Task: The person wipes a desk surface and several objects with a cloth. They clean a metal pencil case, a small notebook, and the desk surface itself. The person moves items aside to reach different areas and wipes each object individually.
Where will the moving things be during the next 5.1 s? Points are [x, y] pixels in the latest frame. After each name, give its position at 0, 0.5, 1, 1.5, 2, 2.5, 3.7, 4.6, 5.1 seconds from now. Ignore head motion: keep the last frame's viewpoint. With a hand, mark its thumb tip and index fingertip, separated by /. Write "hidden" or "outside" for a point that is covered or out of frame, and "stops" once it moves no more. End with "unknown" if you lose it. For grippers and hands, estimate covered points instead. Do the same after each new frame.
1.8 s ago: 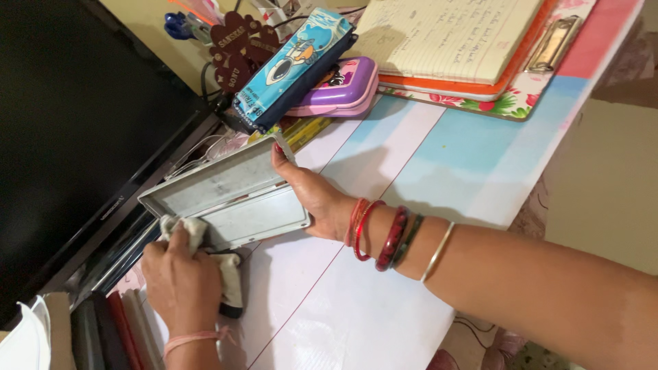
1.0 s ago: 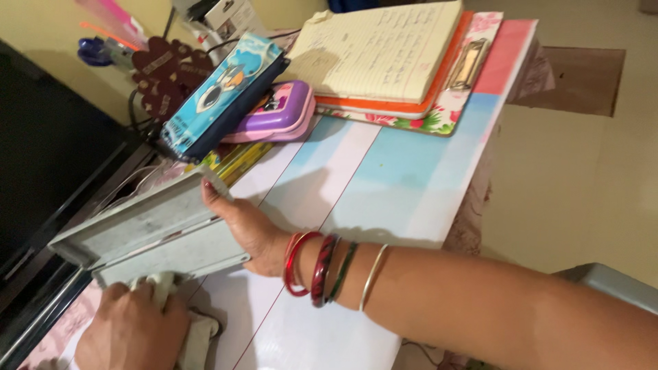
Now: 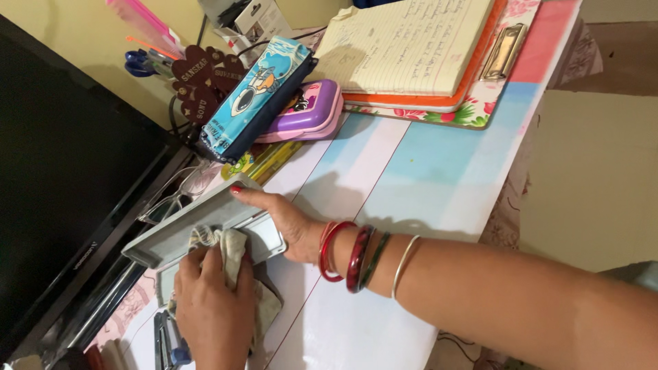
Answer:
grey metal pencil case: [204, 234] [206, 238] [191, 249] [190, 247] [199, 234] [196, 240] [204, 243] [196, 246] [184, 254]
off-white cloth with dark trim: [234, 272] [236, 274] [269, 299] [267, 288] [229, 287] [236, 287] [191, 301] [233, 298] [107, 306]
left hand: [241, 267]/[216, 255] [238, 269]/[222, 248] [263, 286]/[273, 256] [260, 275]/[266, 246] [218, 291]/[214, 252] [238, 287]/[235, 252] [172, 291]/[166, 284] [207, 276]/[203, 292] [95, 290]/[62, 286]
right hand: [237, 189]/[220, 207] [245, 183]/[247, 197] [248, 179]/[263, 201] [246, 181]/[252, 207] [248, 182]/[253, 218] [237, 224]/[239, 212] [236, 213]/[251, 223] [237, 208]/[249, 227] [220, 217]/[220, 219]

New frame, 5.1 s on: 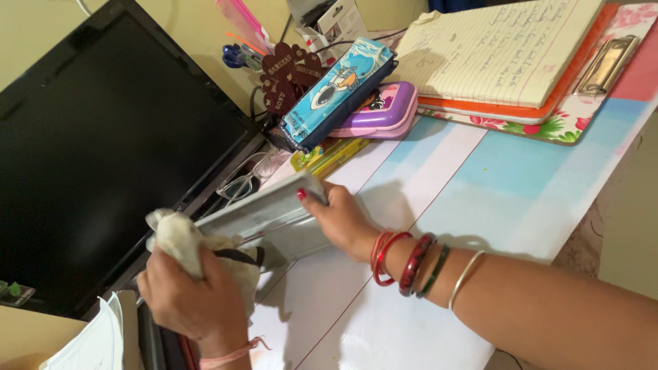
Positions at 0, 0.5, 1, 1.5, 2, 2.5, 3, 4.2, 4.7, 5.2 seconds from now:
grey metal pencil case: [265, 224] [269, 231] [286, 232] [278, 235] [269, 241] [271, 231] [268, 243] [265, 238] [263, 241] [264, 247]
off-white cloth with dark trim: [206, 257] [284, 220] [253, 247] [231, 258] [213, 285] [205, 269] [251, 262] [150, 284] [289, 245] [298, 235]
left hand: [199, 242]/[175, 233] [283, 251]/[276, 196] [244, 258]/[230, 212] [217, 274]/[198, 234] [198, 267]/[187, 256] [180, 266]/[165, 256] [243, 259]/[227, 238] [142, 281]/[112, 265] [282, 230]/[273, 213] [298, 225]/[285, 211]
right hand: [301, 196]/[298, 198] [305, 222]/[294, 208] [310, 224]/[295, 210] [313, 223]/[293, 208] [310, 217]/[296, 202] [311, 228]/[285, 209] [296, 254]/[278, 200] [300, 252]/[290, 212] [304, 252]/[299, 211] [310, 239]/[301, 207]

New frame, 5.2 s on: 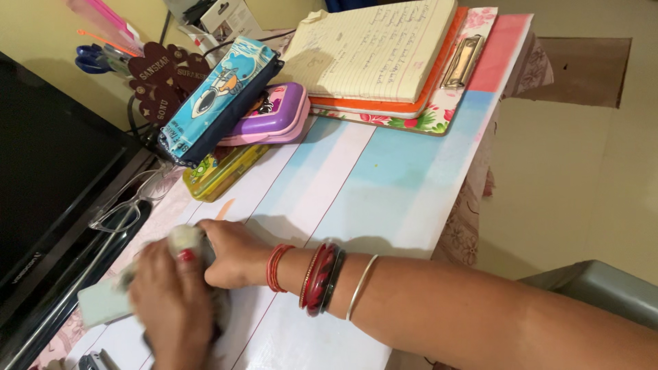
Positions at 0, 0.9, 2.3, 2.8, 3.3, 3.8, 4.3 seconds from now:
grey metal pencil case: [144, 290] [155, 281] [117, 183] [158, 195] [131, 217] [123, 253] [178, 264]
off-white cloth with dark trim: [187, 267] [194, 282] [202, 279] [144, 306] [61, 312] [49, 314] [35, 317]
left hand: [182, 258]/[170, 242] [190, 253]/[178, 245] [189, 245]/[173, 231] [88, 285]/[118, 273] [53, 290]/[50, 289] [90, 274]/[100, 281] [184, 280]/[157, 248]
right hand: [203, 269]/[190, 234] [204, 283]/[209, 258] [180, 222]/[175, 205] [163, 268]/[173, 232] [169, 249]/[155, 219] [176, 277]/[152, 258] [187, 275]/[175, 241]

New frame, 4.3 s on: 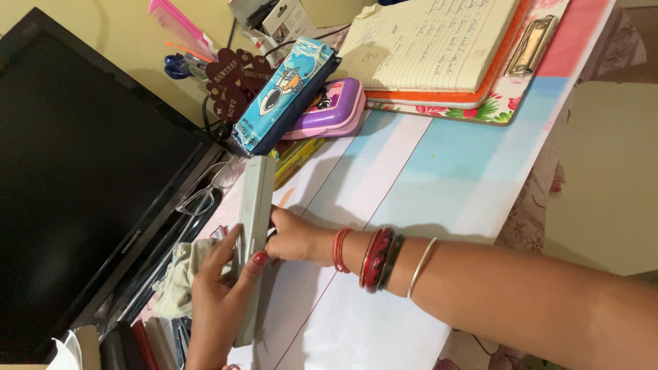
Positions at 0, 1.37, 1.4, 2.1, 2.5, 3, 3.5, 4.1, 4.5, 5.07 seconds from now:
grey metal pencil case: [254, 242] [232, 237] [231, 238] [239, 255] [238, 229] [241, 239] [244, 234] [242, 238] [244, 222] [240, 201]
off-white cloth with dark trim: [183, 277] [183, 277] [183, 277] [183, 277] [183, 277] [183, 277] [183, 277] [183, 277] [138, 279] [40, 307]
blue and silver stapler: [182, 339] hidden hidden hidden [182, 351] [160, 269] [235, 267] [255, 259] stops
left hand: [261, 255]/[237, 227] [179, 274]/[176, 269] [178, 278]/[177, 273] [155, 279]/[149, 265] [178, 313]/[159, 315] [163, 279]/[157, 257] [231, 280]/[243, 250] [167, 293]/[179, 274] [168, 295]/[138, 271] [91, 318]/[61, 315]
right hand: [262, 252]/[249, 222] [256, 235]/[252, 233] [256, 235]/[252, 232] [286, 217]/[258, 211] [294, 203]/[270, 190] [295, 207]/[269, 198] [296, 209]/[271, 201] [296, 209]/[271, 201] [298, 201]/[279, 185] [299, 190]/[288, 173]

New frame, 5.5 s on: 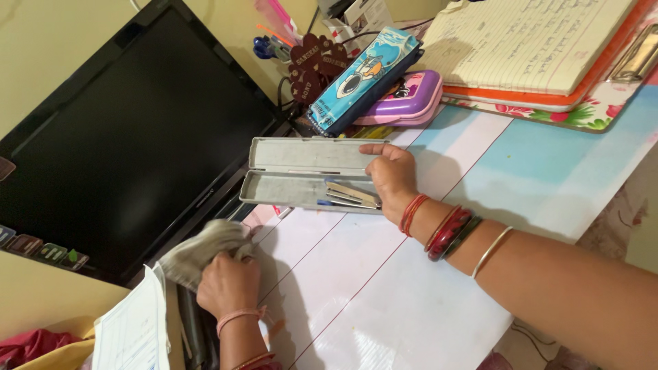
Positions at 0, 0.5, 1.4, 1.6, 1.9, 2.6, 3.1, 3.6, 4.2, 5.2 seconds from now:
grey metal pencil case: [317, 175] [309, 170] [320, 200] [309, 202] stops
small red and white staple box: [282, 211] [277, 206] [266, 196] [287, 196] [304, 199] [309, 199] [309, 198] [301, 202] [295, 209] [269, 231]
left hand: [243, 260]/[232, 265] [288, 203]/[274, 207] [258, 226]/[251, 197] [277, 224]/[273, 192] [288, 232]/[289, 194] [293, 232]/[291, 195] [294, 231]/[293, 193] [291, 221]/[280, 189] [313, 219]/[279, 197] [287, 230]/[257, 247]
right hand: [369, 169]/[359, 151] [363, 169]/[353, 150] [349, 171]/[335, 151] [320, 174]/[309, 167] [315, 190]/[305, 188] [319, 190]/[308, 189] [316, 189]/[310, 191] [312, 196]/[306, 197] [308, 214]/[296, 195] [323, 187]/[321, 182]

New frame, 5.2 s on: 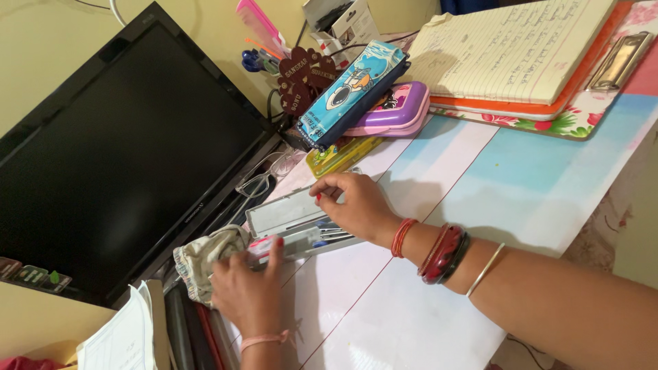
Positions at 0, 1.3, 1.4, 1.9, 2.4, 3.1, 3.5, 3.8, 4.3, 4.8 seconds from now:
grey metal pencil case: [306, 219] [298, 239] [295, 240] [297, 242] [294, 241] [296, 237] [296, 235] [298, 234] [301, 229] [296, 234]
left hand: [282, 245]/[251, 264] [212, 256]/[230, 266] [240, 254]/[239, 265] [255, 258]/[243, 263] [252, 258]/[239, 261] [275, 258]/[264, 237] [285, 250]/[274, 232] [297, 246]/[292, 227] [290, 245]/[274, 229] [262, 258]/[257, 238]
right hand: [318, 201]/[316, 196] [320, 203]/[322, 196] [321, 229]/[319, 217] [330, 262]/[315, 227] [324, 254]/[307, 228] [317, 235]/[321, 215] [324, 237]/[322, 218] [331, 227]/[325, 214] [335, 219]/[328, 198] [349, 208]/[333, 198]

